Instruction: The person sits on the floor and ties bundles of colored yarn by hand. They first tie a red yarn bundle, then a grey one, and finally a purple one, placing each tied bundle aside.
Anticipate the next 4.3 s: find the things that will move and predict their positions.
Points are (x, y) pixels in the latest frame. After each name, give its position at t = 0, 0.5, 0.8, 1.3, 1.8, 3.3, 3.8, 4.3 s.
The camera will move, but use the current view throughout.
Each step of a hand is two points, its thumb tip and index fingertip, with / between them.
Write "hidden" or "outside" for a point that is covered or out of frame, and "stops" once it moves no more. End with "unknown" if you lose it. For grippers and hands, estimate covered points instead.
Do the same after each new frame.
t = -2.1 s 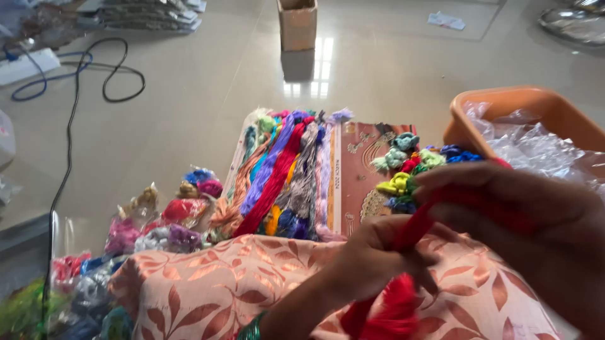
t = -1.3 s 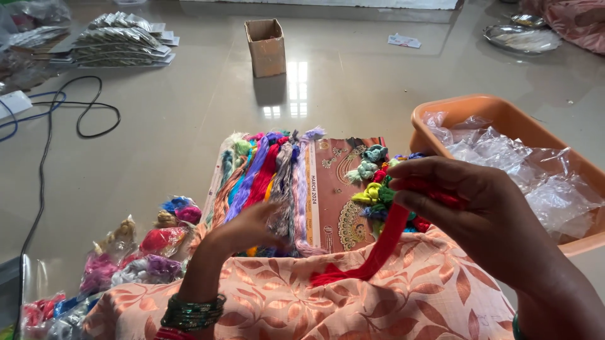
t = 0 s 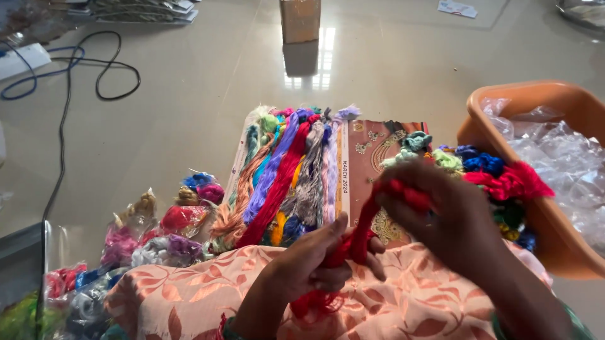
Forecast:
red yarn bundle: (357, 241) (319, 225) (326, 221) (340, 228) (336, 231) (359, 212) (388, 252) (378, 318)
left hand: (340, 210)/(368, 248) (295, 195)/(332, 233) (333, 226)/(342, 228) (335, 228)/(342, 221) (328, 222)/(334, 229) (336, 226)/(336, 224) (384, 273)/(394, 262) (358, 275)/(410, 299)
right hand: (388, 177)/(395, 162) (348, 217)/(329, 229) (345, 222)/(333, 230) (358, 219)/(346, 224) (348, 231)/(340, 230) (405, 203)/(391, 183) (452, 223)/(434, 212) (414, 334)/(412, 282)

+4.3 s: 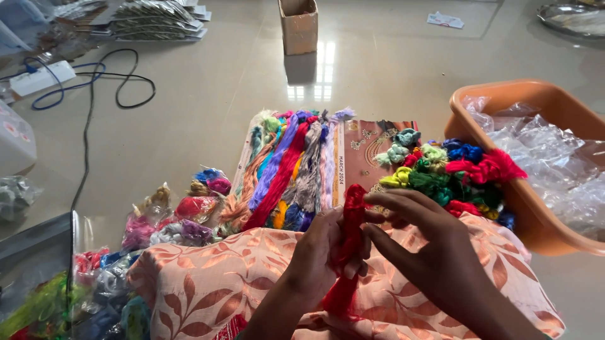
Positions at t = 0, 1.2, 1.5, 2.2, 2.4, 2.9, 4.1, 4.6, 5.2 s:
red yarn bundle: (352, 236) (344, 267) (349, 266) (358, 257) (361, 259) (360, 236) (342, 222) (325, 227) (226, 239)
left hand: (337, 206)/(375, 222) (352, 230)/(350, 222) (349, 229)/(347, 235) (343, 218)/(351, 224) (349, 227)/(357, 227) (359, 231)/(365, 225) (312, 209)/(304, 190) (286, 201)/(302, 195) (187, 216)/(195, 209)
right hand: (372, 234)/(371, 199) (365, 242)/(361, 219) (369, 238)/(363, 217) (378, 232)/(377, 215) (379, 237)/(375, 217) (391, 220)/(382, 218) (387, 232)/(381, 235) (329, 286)/(328, 225) (335, 291)/(329, 260)

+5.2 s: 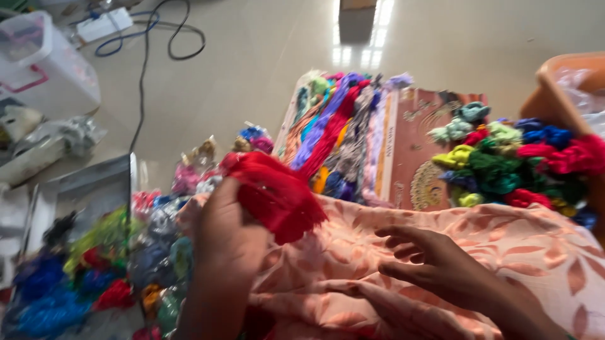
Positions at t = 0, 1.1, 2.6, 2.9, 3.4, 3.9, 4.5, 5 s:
red yarn bundle: (276, 196) (241, 239) (470, 130) (411, 144) (375, 156) (409, 129) (413, 113) (454, 115)
left hand: (239, 168)/(248, 163) (174, 238)/(178, 231) (265, 141)/(271, 135) (304, 134)/(299, 114) (438, 76)/(414, 47) (410, 119)/(428, 103) (383, 137)/(385, 127) (374, 178)/(354, 138)
right hand: (382, 265)/(377, 232) (298, 192)/(295, 173) (460, 14)/(454, 15) (454, 23)/(442, 28) (403, 31)/(399, 35) (454, 84)/(412, 68) (508, 47)/(479, 40) (482, 16)/(467, 5)

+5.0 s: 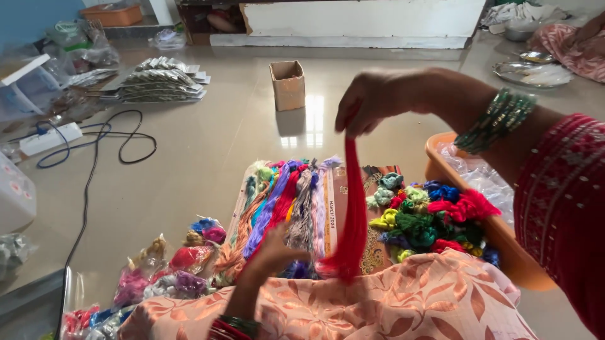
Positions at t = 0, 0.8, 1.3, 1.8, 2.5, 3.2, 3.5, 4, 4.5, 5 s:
red yarn bundle: (355, 198) (317, 197) (340, 219) (340, 222) (317, 249) (299, 236) (302, 237) (313, 242) stops
left hand: (311, 257)/(291, 221) (311, 225)/(310, 228) (349, 214)/(324, 161) (320, 260)/(327, 273) (298, 221)/(329, 241) (291, 219)/(315, 232) (311, 242)/(316, 239) (311, 240)/(315, 235) (309, 236)/(315, 236) (309, 235)/(313, 230)
right hand: (355, 131)/(345, 123) (336, 146)/(334, 138) (330, 176)/(327, 168) (384, 179)/(376, 172) (353, 221)/(340, 204) (316, 236)/(306, 242) (321, 239)/(311, 242) (329, 234)/(320, 238) (327, 239)/(327, 241) (331, 233)/(323, 240)

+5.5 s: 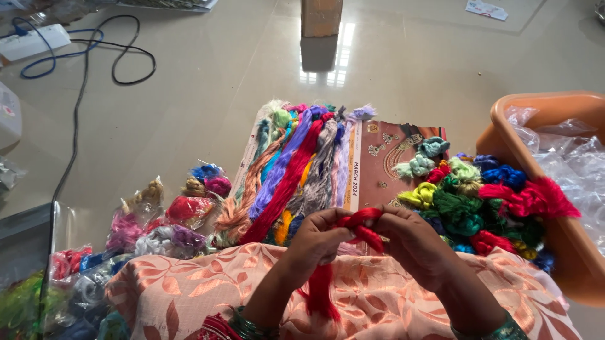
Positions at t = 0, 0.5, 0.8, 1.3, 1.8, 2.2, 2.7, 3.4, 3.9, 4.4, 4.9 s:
red yarn bundle: (352, 227) (340, 219) (338, 217) (342, 219) (341, 217) (349, 208) (356, 203) (358, 214) (419, 163) (408, 188) (446, 228)
left hand: (348, 233)/(354, 220) (345, 220)/(348, 210) (343, 216)/(347, 209) (342, 212)/(348, 210) (335, 207)/(345, 206) (343, 216)/(334, 198) (337, 210)/(336, 207) (373, 241)/(363, 206) (341, 232)/(340, 224) (396, 208)/(385, 194) (387, 280)/(357, 217)
right hand: (378, 215)/(365, 216) (360, 216)/(357, 209) (367, 214)/(378, 187) (356, 225)/(364, 207) (353, 224)/(354, 214) (386, 211)/(385, 197) (411, 199)/(412, 187) (385, 205)/(385, 184) (520, 110)/(532, 77) (482, 160)/(494, 119) (504, 175)/(515, 139)

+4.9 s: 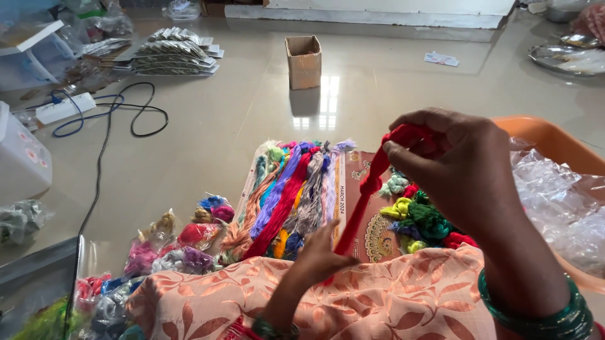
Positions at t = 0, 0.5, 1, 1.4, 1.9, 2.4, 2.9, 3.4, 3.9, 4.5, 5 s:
red yarn bundle: (370, 187) (377, 191) (383, 197) (378, 201) (390, 203) (385, 203) (391, 206) (409, 197) (405, 221) (375, 245) (370, 250)
left hand: (362, 264)/(337, 219) (347, 243)/(345, 248) (395, 241)/(372, 180) (350, 245)/(343, 247) (386, 258)/(366, 196) (341, 264)/(337, 267) (425, 235)/(414, 212) (370, 242)/(379, 254) (347, 249)/(353, 255) (326, 240)/(333, 246) (325, 239)/(334, 243)
right hand: (393, 150)/(398, 130) (408, 148)/(410, 130) (401, 158)/(405, 138) (412, 166)/(415, 146) (406, 170)/(410, 149) (429, 164)/(431, 147) (415, 168)/(416, 149) (481, 153)/(483, 137) (503, 186)/(495, 174) (424, 217)/(412, 217) (395, 264)/(394, 261)

